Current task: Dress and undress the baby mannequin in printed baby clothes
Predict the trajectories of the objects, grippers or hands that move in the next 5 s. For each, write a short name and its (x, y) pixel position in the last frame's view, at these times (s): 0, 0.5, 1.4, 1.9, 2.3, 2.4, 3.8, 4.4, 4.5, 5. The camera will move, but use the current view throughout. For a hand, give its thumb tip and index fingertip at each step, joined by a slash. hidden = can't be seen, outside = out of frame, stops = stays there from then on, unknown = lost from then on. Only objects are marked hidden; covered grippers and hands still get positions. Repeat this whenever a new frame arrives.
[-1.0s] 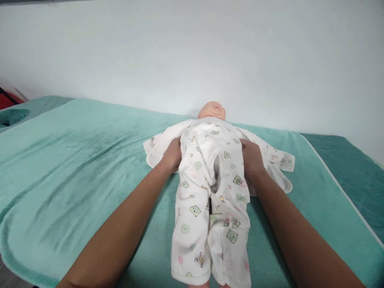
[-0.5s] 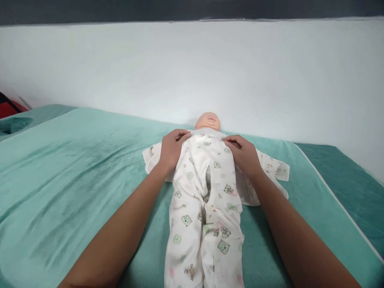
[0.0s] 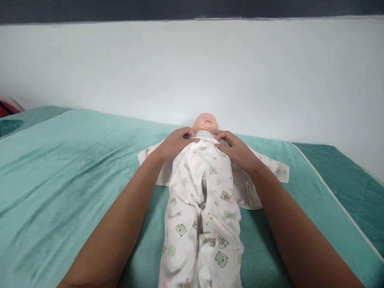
white printed baby pants: (203, 206) (204, 201) (204, 197) (205, 198) (197, 218) (197, 218) (196, 225) (194, 233) (195, 231) (195, 226)
left hand: (200, 139)/(193, 141) (194, 133)/(190, 135) unknown
right hand: (216, 144)/(217, 143) (213, 136)/(217, 141) (217, 142)/(209, 136) (223, 170)/(219, 151) (218, 247)/(213, 231) outside/(200, 276) outside outside outside outside

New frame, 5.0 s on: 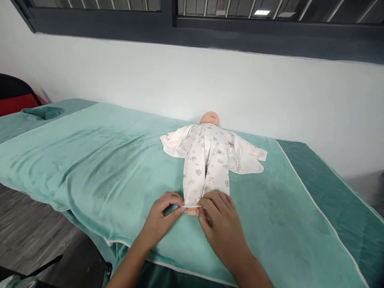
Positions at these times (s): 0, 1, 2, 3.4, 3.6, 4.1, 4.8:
white printed baby pants: (207, 167) (206, 168) (208, 165) (212, 174) stops
white printed baby shirt: (209, 134) (209, 134) (209, 134) (211, 139) (211, 140) (210, 140) (211, 143)
left hand: (183, 207)/(183, 208) (180, 204)/(179, 209) (200, 158)/(202, 147) (174, 159)/(179, 162) (169, 154)/(169, 151) (170, 152)/(168, 152) (177, 145)/(174, 153)
right hand: (204, 207)/(198, 211) (206, 212)/(205, 214) (218, 166)/(214, 161) (234, 172)/(236, 181) (253, 163)/(257, 164) (229, 155)/(232, 157) (220, 155)/(230, 168)

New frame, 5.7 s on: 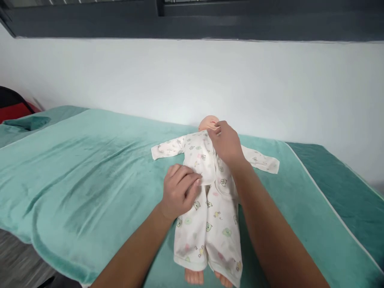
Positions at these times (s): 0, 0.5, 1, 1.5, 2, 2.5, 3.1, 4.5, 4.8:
left hand: (198, 179)/(202, 180) (195, 176)/(189, 188) (195, 141)/(197, 147) (214, 133)/(214, 134) (214, 131)/(214, 131) (214, 134)/(213, 131) (210, 137)/(216, 135) (212, 144)/(212, 145) (212, 143)/(211, 146)
right hand: (211, 130)/(214, 126) (214, 133)/(211, 127) (217, 135)/(224, 140) (219, 131)/(220, 135) (216, 131)/(216, 132) (211, 137)/(213, 134) (214, 140)/(214, 139) (216, 143)/(218, 146) (215, 144)/(216, 144)

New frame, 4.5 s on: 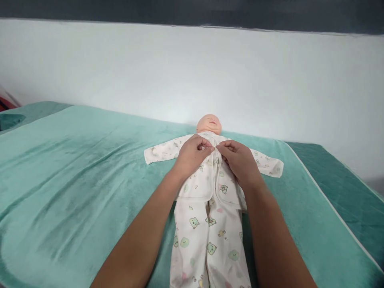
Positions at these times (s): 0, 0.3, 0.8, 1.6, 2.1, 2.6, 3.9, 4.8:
left hand: (211, 148)/(211, 149) (212, 147)/(211, 150) (211, 144)/(211, 151) (212, 156)/(208, 163) (213, 167)/(210, 169) (219, 162)/(215, 164) (208, 169)/(213, 162) (213, 166)/(214, 161)
right hand: (217, 146)/(219, 150) (216, 148)/(216, 147) (211, 154)/(209, 148) (220, 164)/(224, 173) (221, 172)/(226, 180) (219, 160)/(224, 171) (217, 156)/(221, 166) (216, 161)/(223, 170)

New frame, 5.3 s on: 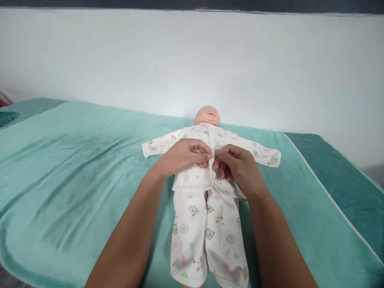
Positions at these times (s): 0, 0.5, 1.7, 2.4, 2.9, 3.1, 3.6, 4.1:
left hand: (213, 155)/(212, 156) (209, 157)/(209, 158) (210, 156)/(208, 158) (204, 143)/(205, 141) (153, 150)/(149, 139) (152, 150)/(146, 140) (153, 148)/(149, 133) (146, 144)/(137, 128)
right hand: (215, 149)/(220, 160) (214, 151)/(219, 160) (212, 157)/(215, 157) (229, 144)/(230, 143) (258, 155)/(259, 146) (278, 158)/(280, 155) (270, 159)/(271, 150) (279, 158)/(280, 147)

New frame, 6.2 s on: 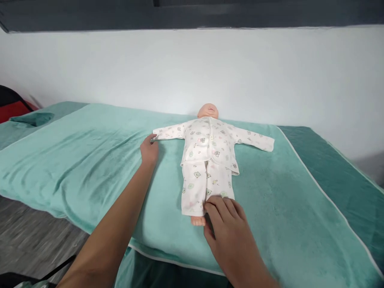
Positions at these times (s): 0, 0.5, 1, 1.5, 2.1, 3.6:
left hand: (156, 143)/(157, 135) (155, 143)/(158, 136) (156, 143)/(159, 137) (156, 142)/(159, 138) (156, 142)/(159, 138) (167, 145)/(168, 139)
right hand: (209, 216)/(202, 209) (207, 223)/(201, 226) (200, 220)/(197, 217) (215, 227)/(214, 219) (239, 230)/(239, 234) (233, 148)/(232, 144)

